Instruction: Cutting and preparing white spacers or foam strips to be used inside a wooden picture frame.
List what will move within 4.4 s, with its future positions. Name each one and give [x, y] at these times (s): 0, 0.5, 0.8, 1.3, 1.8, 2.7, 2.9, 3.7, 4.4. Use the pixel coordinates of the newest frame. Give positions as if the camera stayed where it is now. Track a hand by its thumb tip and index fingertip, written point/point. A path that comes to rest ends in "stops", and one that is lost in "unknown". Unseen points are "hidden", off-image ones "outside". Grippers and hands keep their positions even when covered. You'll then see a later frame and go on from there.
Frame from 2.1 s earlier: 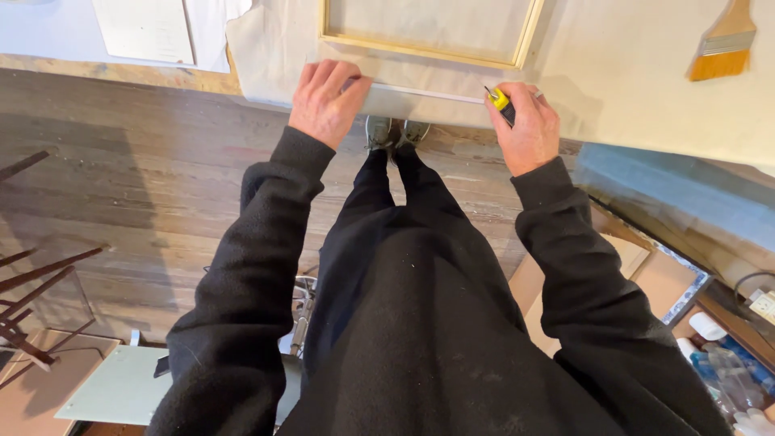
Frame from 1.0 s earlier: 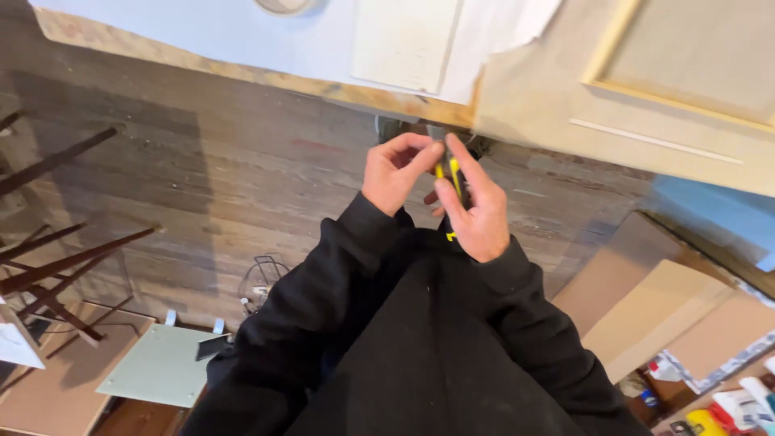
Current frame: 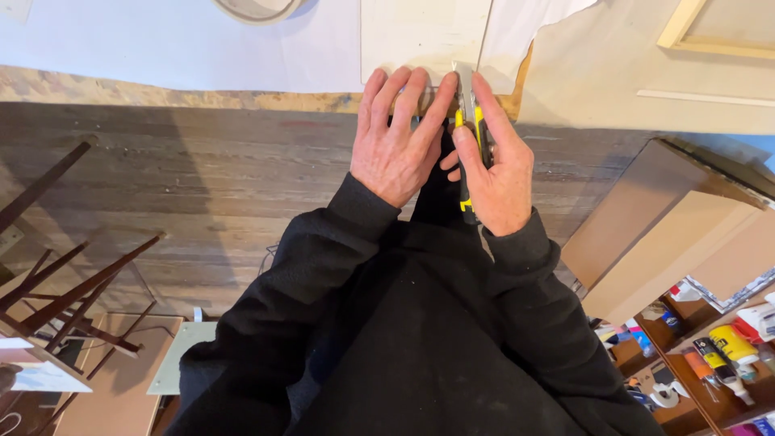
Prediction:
yellow and black utility knife: [469, 133] [467, 130] [466, 131] [465, 130] [462, 128] [453, 128] [455, 133] [642, 181] [654, 174]
small white tape piece: hidden hidden hidden hidden hidden [427, 71] [428, 74] [642, 118] [642, 117]
left hand: [442, 117]/[450, 76] [433, 118]/[445, 73] [427, 117]/[441, 65] [422, 116]/[438, 65] [424, 114]/[440, 61] [410, 119]/[422, 74] [414, 128]/[426, 80] [584, 168]/[615, 139] [588, 157]/[621, 126]
right hand: [457, 138]/[477, 79] [456, 136]/[468, 78] [457, 135]/[468, 76] [456, 135]/[468, 79] [453, 137]/[463, 80] [446, 143]/[446, 87] [450, 146]/[454, 92] [634, 178]/[670, 137] [641, 172]/[676, 132]

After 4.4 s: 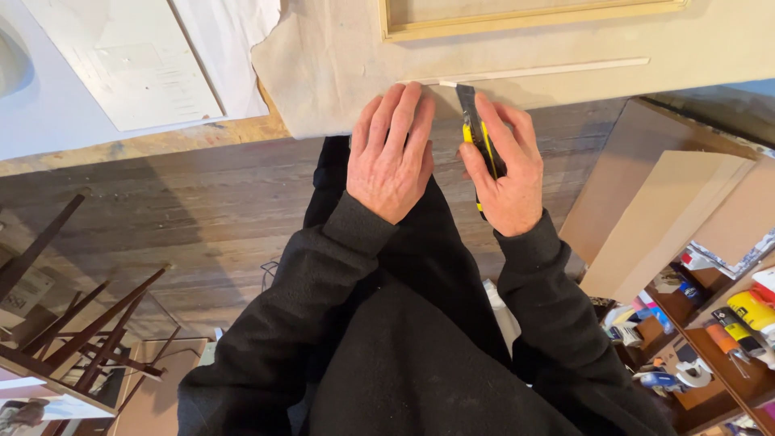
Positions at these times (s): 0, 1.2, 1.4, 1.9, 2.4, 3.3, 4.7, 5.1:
yellow and black utility knife: [477, 139] [473, 134] [472, 133] [472, 133] [472, 133] [494, 145] [286, 124] [286, 123]
left hand: [424, 132]/[430, 96] [427, 143]/[428, 89] [426, 143]/[430, 86] [427, 144]/[428, 84] [430, 139]/[435, 77] [442, 160]/[444, 85] [274, 135]/[245, 81] [273, 132]/[242, 78]
right hand: [467, 139]/[481, 93] [462, 143]/[470, 94] [461, 143]/[470, 95] [461, 144]/[471, 94] [460, 143]/[468, 94] [481, 150]/[504, 101] [281, 134]/[263, 85] [285, 133]/[263, 83]

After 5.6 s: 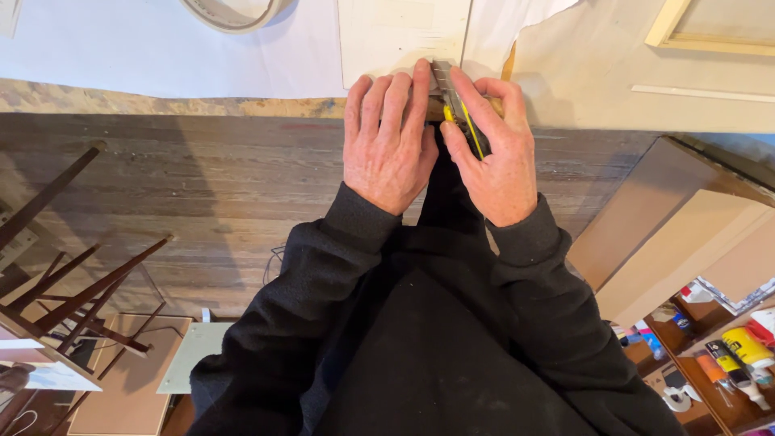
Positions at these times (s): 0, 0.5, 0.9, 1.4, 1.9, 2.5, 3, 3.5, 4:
yellow and black utility knife: [458, 117] [455, 122] [453, 129] [653, 208] outside outside outside outside outside
small white tape piece: hidden hidden [420, 72] [649, 142] outside outside outside outside outside
left hand: [423, 124]/[423, 64] [423, 129]/[424, 68] [416, 135]/[412, 81] [533, 191]/[554, 161] [720, 184]/outside [700, 159]/outside [695, 159]/outside [699, 157]/[774, 103] [693, 162]/[771, 104]
right hand: [446, 130]/[451, 75] [442, 136]/[446, 86] [441, 143]/[446, 92] [637, 204]/[689, 162] outside outside outside outside outside

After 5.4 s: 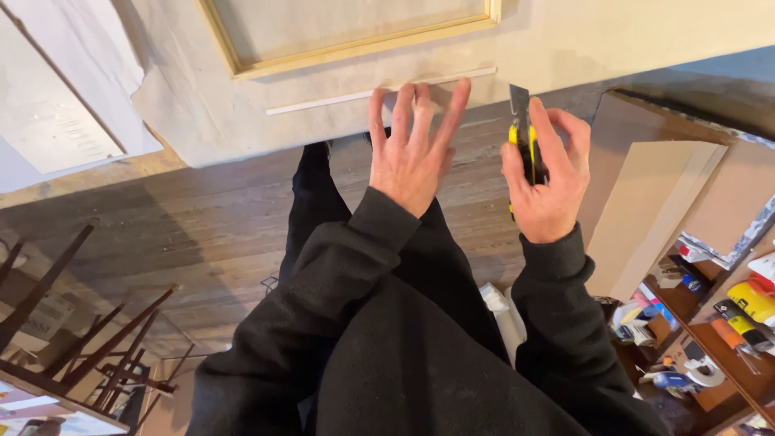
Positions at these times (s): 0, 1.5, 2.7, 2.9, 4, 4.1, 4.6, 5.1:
yellow and black utility knife: [523, 140] [175, 158] [181, 155] [177, 156] [191, 166] [191, 167] [177, 209] [189, 161]
small white tape piece: hidden hidden hidden hidden [144, 134] [144, 132] [155, 203] hidden
left hand: [440, 143]/[462, 80] [181, 169]/[139, 132] [177, 167]/[133, 128] [178, 167]/[134, 127] [196, 161]/[151, 140] [190, 162]/[155, 145] [149, 201]/[141, 187] [151, 177]/[134, 160]
right hand: [510, 148]/[531, 107] [181, 170]/[153, 132] [188, 168]/[156, 130] [184, 168]/[150, 130] [186, 173]/[166, 139] [188, 172]/[168, 136] [178, 219]/[148, 193] [194, 173]/[165, 137]

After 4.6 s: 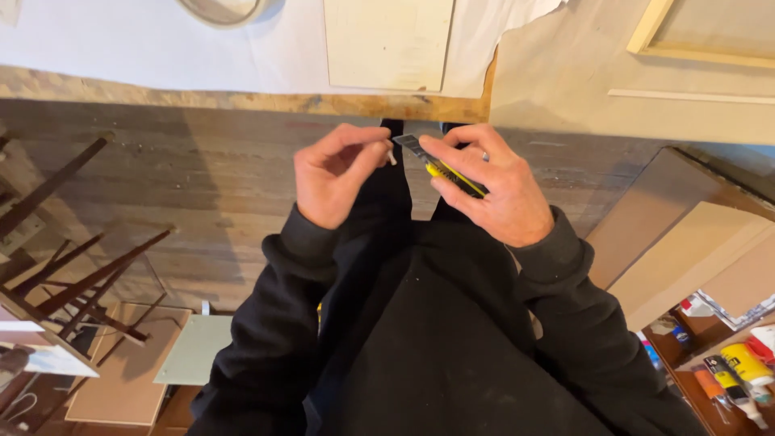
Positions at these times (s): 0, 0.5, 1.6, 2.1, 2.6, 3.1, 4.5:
yellow and black utility knife: [443, 170] [485, 121] stops
left hand: [383, 150]/[384, 132] [403, 124]/[408, 101] [434, 128]/[446, 90] [436, 128]/[447, 88] [435, 123]/[447, 80] [432, 126]/[446, 78] [432, 134]/[447, 73]
right hand: [431, 180]/[422, 143] [470, 134]/[483, 86] [478, 134]/[481, 84] [477, 134]/[479, 84] [478, 136]/[481, 86] [477, 135]/[479, 87] [476, 140]/[477, 92]

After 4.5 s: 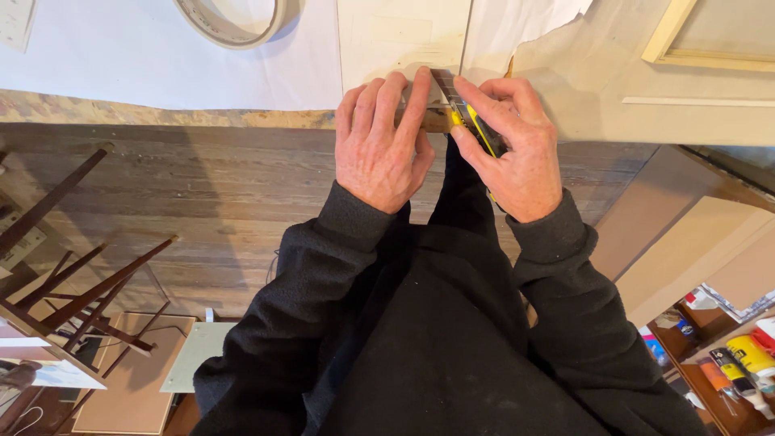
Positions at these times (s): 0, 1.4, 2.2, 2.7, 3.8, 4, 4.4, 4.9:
yellow and black utility knife: [466, 117] [467, 123] [461, 132] [510, 155] [740, 162] [741, 161] [735, 162] [734, 163]
small white tape piece: hidden hidden [412, 85] [469, 104] [699, 116] [699, 116] [694, 117] hidden
left hand: [415, 132]/[424, 68] [430, 134]/[427, 77] [423, 144]/[418, 91] [418, 144]/[420, 110] [645, 164]/[679, 124] [644, 164]/[682, 125] [639, 161]/[688, 117] [644, 158]/[703, 114]
right hand: [459, 136]/[456, 86] [457, 141]/[453, 93] [451, 149]/[447, 99] [496, 162]/[509, 114] [716, 173]/[744, 131] [718, 173]/[745, 131] [711, 175]/[738, 130] [712, 175]/[737, 132]

